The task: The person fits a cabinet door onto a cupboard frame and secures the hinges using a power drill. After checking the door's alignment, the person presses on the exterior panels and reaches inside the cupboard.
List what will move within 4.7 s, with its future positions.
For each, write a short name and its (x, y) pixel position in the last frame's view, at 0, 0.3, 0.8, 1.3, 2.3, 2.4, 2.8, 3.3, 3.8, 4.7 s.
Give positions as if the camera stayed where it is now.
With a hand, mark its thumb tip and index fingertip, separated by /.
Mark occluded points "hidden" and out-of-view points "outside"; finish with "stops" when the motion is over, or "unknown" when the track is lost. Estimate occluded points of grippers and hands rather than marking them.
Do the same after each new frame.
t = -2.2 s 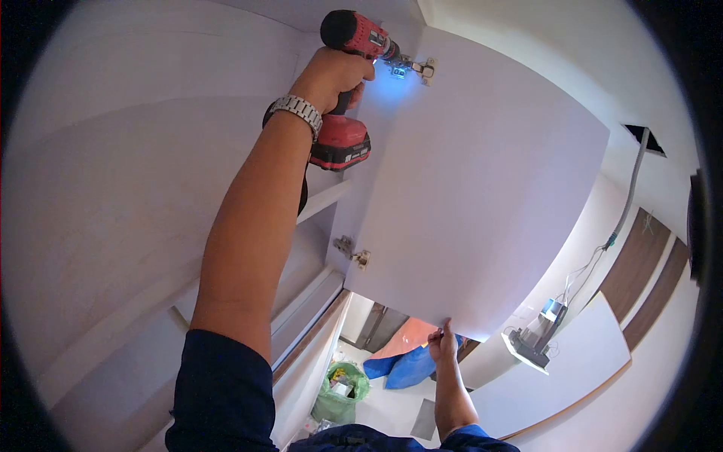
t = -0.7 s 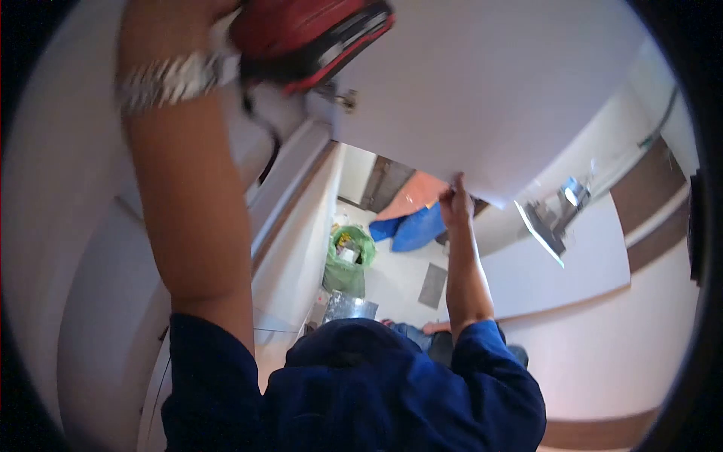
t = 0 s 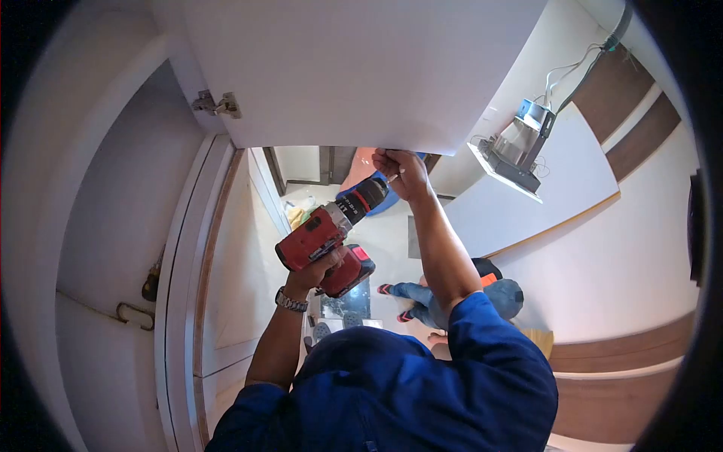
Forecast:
red and black cordless drill: (330, 243) (334, 234) (334, 229) (334, 228) (339, 223) (339, 223) (342, 224) (343, 227) (344, 226) (276, 211)
white cabinet door with wood panel: (361, 62) (357, 67) (356, 67) (355, 64) (357, 60) (357, 60) (357, 59) (358, 58) (359, 56) outside
small screw: (398, 174) (387, 172) (381, 166) (376, 154) (376, 161) (376, 162) (381, 163) (377, 162) (377, 160) (324, 68)
left hand: (339, 250)/(338, 249) (343, 242)/(343, 235) (339, 234)/(343, 230) (340, 230)/(342, 225) (347, 228)/(347, 224) (347, 228)/(347, 224) (352, 229)/(352, 225) (352, 230)/(353, 225) (352, 229)/(354, 224) (289, 222)/(297, 203)
right hand: (389, 149)/(382, 146) (389, 149)/(380, 143) (390, 150)/(380, 138) (387, 147)/(379, 138) (388, 148)/(379, 138) (388, 148)/(379, 137) (386, 147)/(378, 136) (386, 145)/(378, 137) (385, 147)/(377, 137) (396, 130)/(377, 131)

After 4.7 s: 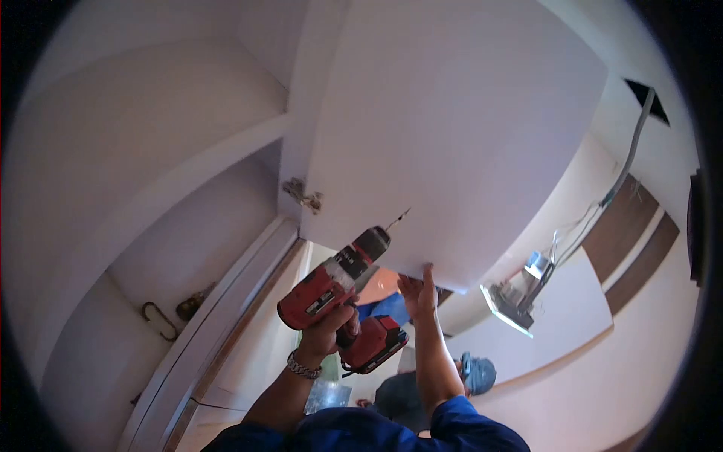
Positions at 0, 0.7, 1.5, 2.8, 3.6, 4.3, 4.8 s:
red and black cordless drill: (339, 299) outside outside outside outside (216, 171) (260, 338)
white cabinet door with wood panel: (446, 130) (445, 109) (433, 98) (432, 102) (433, 100) (474, 121) (474, 121)
left hand: (347, 311)/(355, 300) outside outside outside outside (216, 69)/(230, 75) (198, 325)/(217, 308)
right hand: (432, 266)/(415, 262) (424, 261)/(414, 257) (425, 261)/(419, 255) (427, 261)/(419, 255) (426, 262)/(419, 256) (402, 318)/(402, 318) (404, 357)/(404, 357)

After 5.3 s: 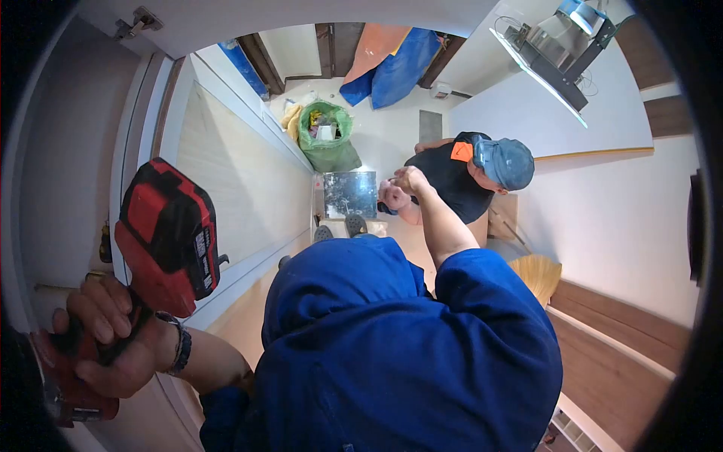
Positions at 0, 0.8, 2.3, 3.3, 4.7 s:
red and black cordless drill: (130, 299) (60, 322) hidden hidden hidden
left hand: (83, 373)/(51, 311) (99, 383)/(75, 317) unknown
right hand: (395, 182)/(396, 176) (408, 181)/(409, 184) unknown

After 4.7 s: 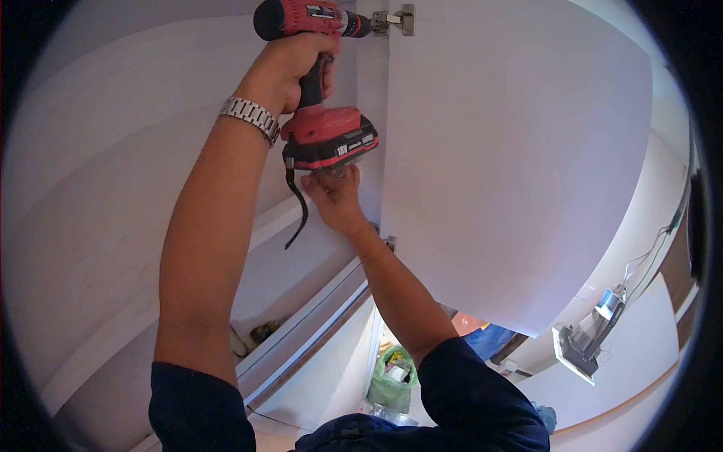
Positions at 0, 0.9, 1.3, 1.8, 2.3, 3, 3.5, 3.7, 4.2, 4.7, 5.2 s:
red and black cordless drill: (316, 77) (218, 311) outside outside outside hidden hidden hidden hidden outside outside
white cabinet door with wood panel: (508, 153) (508, 153) (508, 153) (508, 153) (497, 255) (400, 311) (282, 282) (273, 279) (257, 217) stops
left hand: (342, 43)/(336, 53) (178, 161)/(184, 183) outside outside outside outside outside outside outside outside unknown
right hand: (305, 185)/(308, 183) (305, 179)/(307, 172) (308, 170)/(311, 161) (415, 338)/(409, 335) (473, 340)/(475, 333) (355, 414)/(370, 392) (319, 413)/(339, 378) (317, 415)/(321, 382) (327, 440)/(331, 440) outside outside

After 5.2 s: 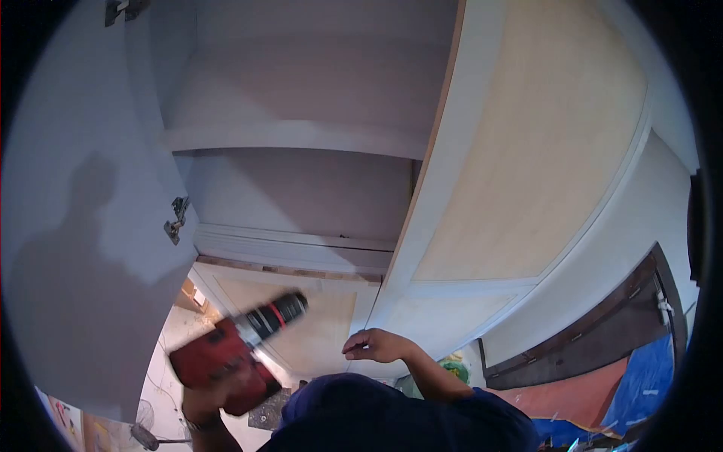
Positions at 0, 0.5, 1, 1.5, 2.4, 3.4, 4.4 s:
red and black cordless drill: (235, 356) (304, 52) (377, 74) (362, 84) (356, 154) (356, 154) hidden
white cabinet door with wood panel: (79, 232) (79, 232) (79, 232) (79, 232) (79, 232) (195, 349) (280, 184)
left hand: (241, 377)/(231, 356) outside/(327, 1) (394, 29)/(400, 41) (370, 71)/(365, 64) (138, 420)/(137, 391) (249, 378)/(260, 386) (344, 282)/(345, 291)
right hand: (349, 357)/(346, 355) (396, 357)/(394, 355) (428, 371)/(426, 372) (424, 369)/(422, 370) (372, 327)/(373, 332) (395, 301)/(391, 305) (425, 328)/(422, 330)

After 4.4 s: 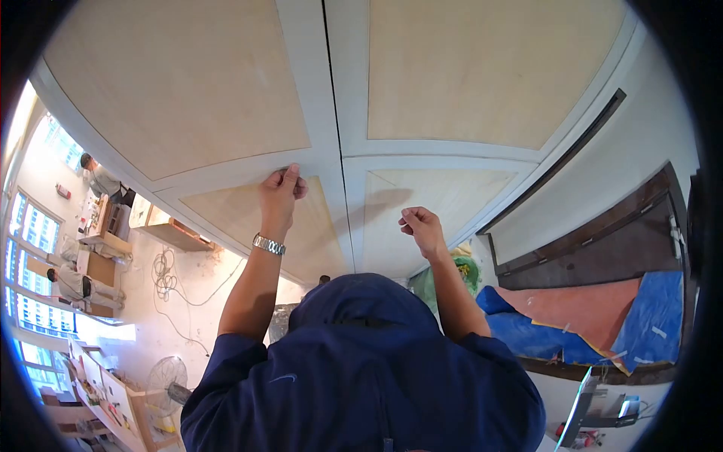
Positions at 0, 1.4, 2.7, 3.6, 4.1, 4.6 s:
white cabinet door with wood panel: (186, 79) hidden (191, 102) stops
left hand: (294, 166)/(299, 176) (246, 302)/(251, 304) (340, 267)/(335, 270) (348, 277)/(342, 281) (357, 277)/(350, 279) (351, 277)/(343, 279)
right hand: (405, 212)/(403, 215) (310, 229)/(305, 225) (378, 198)/(389, 180) (426, 185)/(451, 163) (431, 181)/(463, 165) (386, 190)/(404, 167)

